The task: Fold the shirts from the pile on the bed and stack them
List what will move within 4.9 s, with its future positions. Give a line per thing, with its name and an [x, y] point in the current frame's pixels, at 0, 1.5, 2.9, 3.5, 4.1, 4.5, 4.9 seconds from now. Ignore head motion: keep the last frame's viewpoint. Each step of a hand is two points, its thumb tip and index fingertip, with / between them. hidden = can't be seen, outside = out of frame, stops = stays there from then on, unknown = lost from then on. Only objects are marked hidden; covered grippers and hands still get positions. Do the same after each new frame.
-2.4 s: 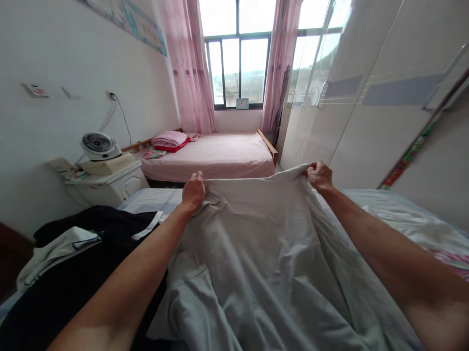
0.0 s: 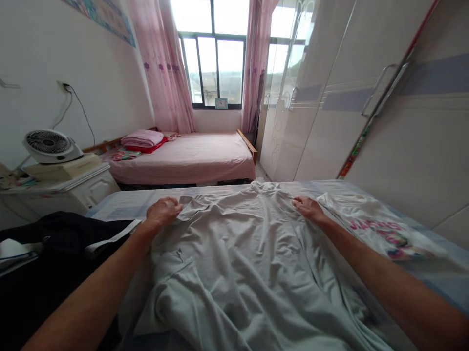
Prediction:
pale grey-green shirt with lace sleeves: [245, 258] [242, 249] [244, 245] [253, 267] [267, 270] [258, 270] [262, 274]
left hand: [185, 205]/[180, 212] [192, 194]/[192, 189] [197, 196]/[199, 188] [183, 301]/[195, 264] [168, 317]/[170, 323] [161, 327]/[194, 287] [169, 305]/[182, 301]
right hand: [293, 201]/[291, 203] [287, 198]/[290, 191] [282, 192]/[283, 183] [331, 249]/[335, 254] [377, 254]/[374, 257] outside/[379, 309] outside

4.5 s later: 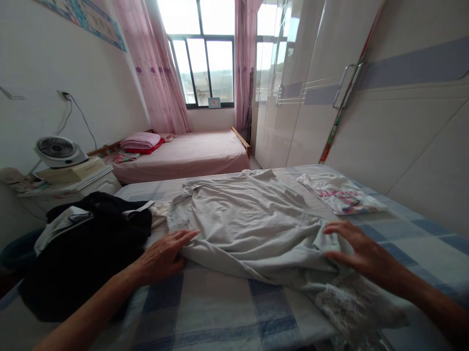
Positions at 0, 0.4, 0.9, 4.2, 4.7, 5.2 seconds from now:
pale grey-green shirt with lace sleeves: [245, 224] [246, 221] [240, 198] [242, 210] stops
left hand: [180, 257]/[201, 234] [185, 241]/[193, 242] [182, 193]/[184, 203] [175, 232]/[181, 227] [170, 241]/[164, 251] [168, 236]/[160, 251]
right hand: [329, 254]/[323, 235] [340, 256]/[337, 258] [302, 181]/[302, 190] [325, 219]/[327, 217] [326, 218]/[331, 215] [325, 217]/[326, 219]

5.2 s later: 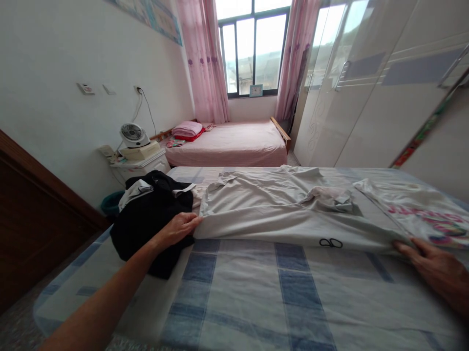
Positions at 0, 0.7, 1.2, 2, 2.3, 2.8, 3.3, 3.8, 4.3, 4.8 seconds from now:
left hand: [206, 219]/[198, 230] [206, 224]/[208, 233] [196, 221]/[204, 222] [207, 217]/[215, 217] [197, 207]/[201, 209] [226, 212]/[228, 209] [216, 224]/[215, 225] [214, 203]/[212, 194] [216, 201]/[214, 198] [221, 216]/[227, 204]
right hand: [395, 241]/[394, 243] [307, 213]/[300, 200] [240, 227]/[237, 226] [234, 236]/[232, 239] [235, 237]/[232, 239] [235, 236]/[232, 238] [237, 228]/[236, 225] [264, 205]/[258, 199] [287, 200]/[284, 203] [300, 210]/[293, 200]

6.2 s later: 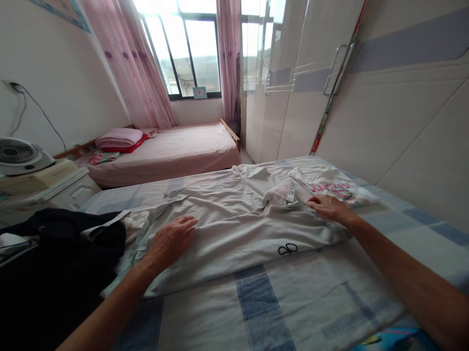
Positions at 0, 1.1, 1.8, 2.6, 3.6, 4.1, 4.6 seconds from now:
left hand: [194, 229]/[200, 224] [174, 234]/[170, 239] [162, 235]/[159, 238] [278, 198]/[282, 185] [240, 215]/[235, 210] [227, 223]/[219, 202] [233, 234]/[232, 218]
right hand: [310, 202]/[309, 207] [295, 189]/[290, 190] [294, 195]/[284, 188] [300, 180]/[297, 178] [289, 185]/[285, 186] [274, 194]/[269, 190] [256, 219]/[250, 207]

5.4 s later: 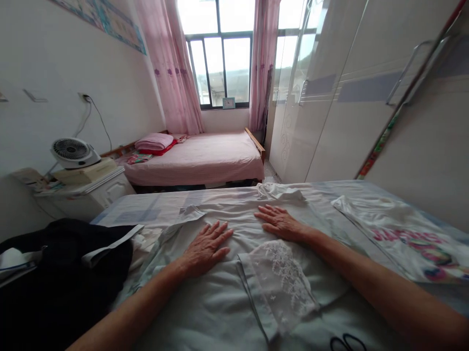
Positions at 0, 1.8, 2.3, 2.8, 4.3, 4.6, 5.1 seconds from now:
pale grey-green shirt with lace sleeves: [245, 263] [258, 286] [264, 292] [249, 294] stops
left hand: [228, 248]/[232, 231] [161, 266]/[172, 267] [156, 276]/[170, 268] [177, 270]/[183, 249] [306, 258]/[298, 225] [288, 240]/[272, 215] [305, 267]/[305, 243]
right hand: [265, 220]/[258, 210] [350, 256]/[353, 259] [367, 266]/[365, 266] [326, 268]/[314, 253] [354, 241]/[338, 234] [344, 255]/[333, 235] [354, 253]/[339, 234]

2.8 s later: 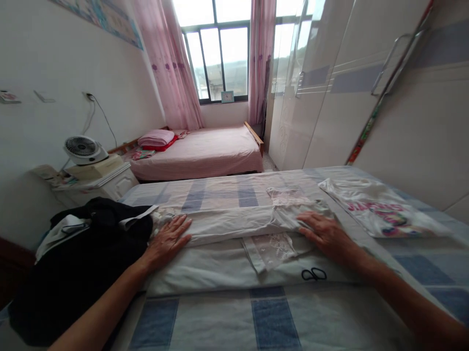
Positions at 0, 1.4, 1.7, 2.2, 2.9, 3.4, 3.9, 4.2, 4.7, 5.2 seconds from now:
left hand: [189, 234]/[192, 221] [284, 214]/[281, 194] [272, 204]/[263, 189] [285, 223]/[287, 208] [275, 222]/[271, 213] [269, 228]/[262, 215] [259, 242]/[248, 221] [251, 237]/[257, 213] [269, 210]/[282, 206] [257, 204]/[256, 206]
right hand: [303, 227]/[296, 219] [328, 208]/[318, 206] [319, 218]/[313, 207] [326, 217]/[318, 205] [318, 220]/[312, 211] [319, 222]/[311, 212] stops

